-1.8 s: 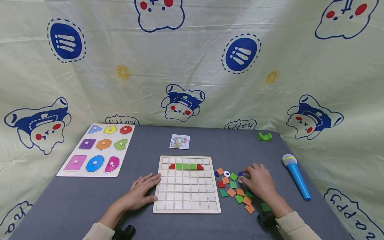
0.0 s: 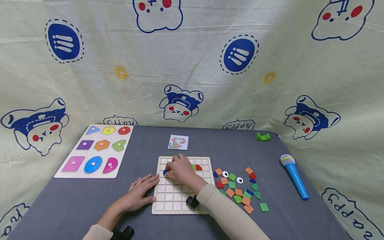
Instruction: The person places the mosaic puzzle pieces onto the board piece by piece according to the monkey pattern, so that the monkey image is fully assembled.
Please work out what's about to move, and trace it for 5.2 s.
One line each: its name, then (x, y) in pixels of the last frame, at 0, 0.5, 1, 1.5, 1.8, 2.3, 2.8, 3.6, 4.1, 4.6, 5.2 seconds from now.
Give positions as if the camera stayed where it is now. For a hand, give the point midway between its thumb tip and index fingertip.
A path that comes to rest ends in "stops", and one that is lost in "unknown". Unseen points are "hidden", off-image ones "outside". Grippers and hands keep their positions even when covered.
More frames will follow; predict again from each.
orange square tile: (218, 172) (218, 172) (218, 172) (218, 172) (218, 172) (218, 172) (218, 172) (219, 172) (219, 172) (219, 171) (196, 175)
right hand: (173, 172) (173, 172) (172, 172) (171, 173) (171, 173) (182, 171) (211, 170) (225, 170) (226, 171) (226, 171) (204, 174)

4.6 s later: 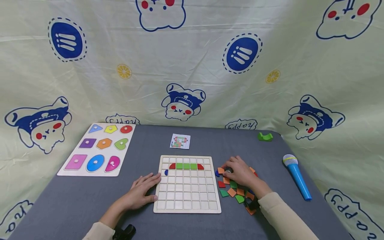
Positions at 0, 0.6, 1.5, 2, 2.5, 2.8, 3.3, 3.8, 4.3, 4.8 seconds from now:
orange square tile: (221, 171) (198, 174) (172, 172) stops
right hand: (228, 170) (206, 174) (181, 171) (180, 171) (181, 170) (188, 168) (214, 169) (230, 170) (233, 172) (234, 173)

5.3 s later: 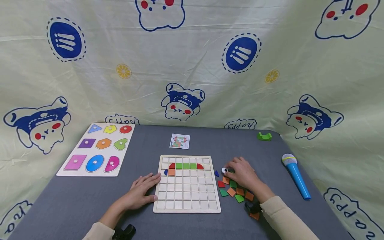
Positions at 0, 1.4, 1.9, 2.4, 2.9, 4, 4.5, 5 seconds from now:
round eye tile: (225, 171) (180, 172) stops
right hand: (230, 170) (186, 171) (186, 172) (190, 171) (219, 170) (247, 178) stops

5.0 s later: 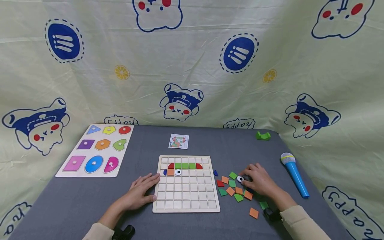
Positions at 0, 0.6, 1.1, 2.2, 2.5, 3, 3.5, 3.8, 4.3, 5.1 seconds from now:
round eye tile: (240, 179) (218, 177) (198, 173) (193, 172) stops
right hand: (246, 178) (225, 176) (205, 172) (199, 171) (200, 171) (214, 167) (242, 166) (251, 167) (255, 170) (254, 170)

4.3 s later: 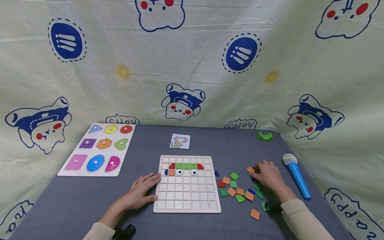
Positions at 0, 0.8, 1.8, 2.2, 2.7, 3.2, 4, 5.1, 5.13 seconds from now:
orange square tile: (250, 170) (249, 170) (212, 173) (203, 172) stops
right hand: (257, 170) (256, 171) (220, 173) (212, 172) (209, 172) (210, 171) (245, 173) (258, 177) (257, 177)

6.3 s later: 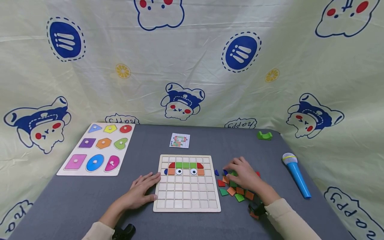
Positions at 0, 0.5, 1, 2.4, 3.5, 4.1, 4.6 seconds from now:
blue semicircle tile: (225, 172) (210, 171) (207, 171) stops
right hand: (231, 172) (216, 170) (213, 170) (223, 169) (263, 177) (260, 177) (260, 176)

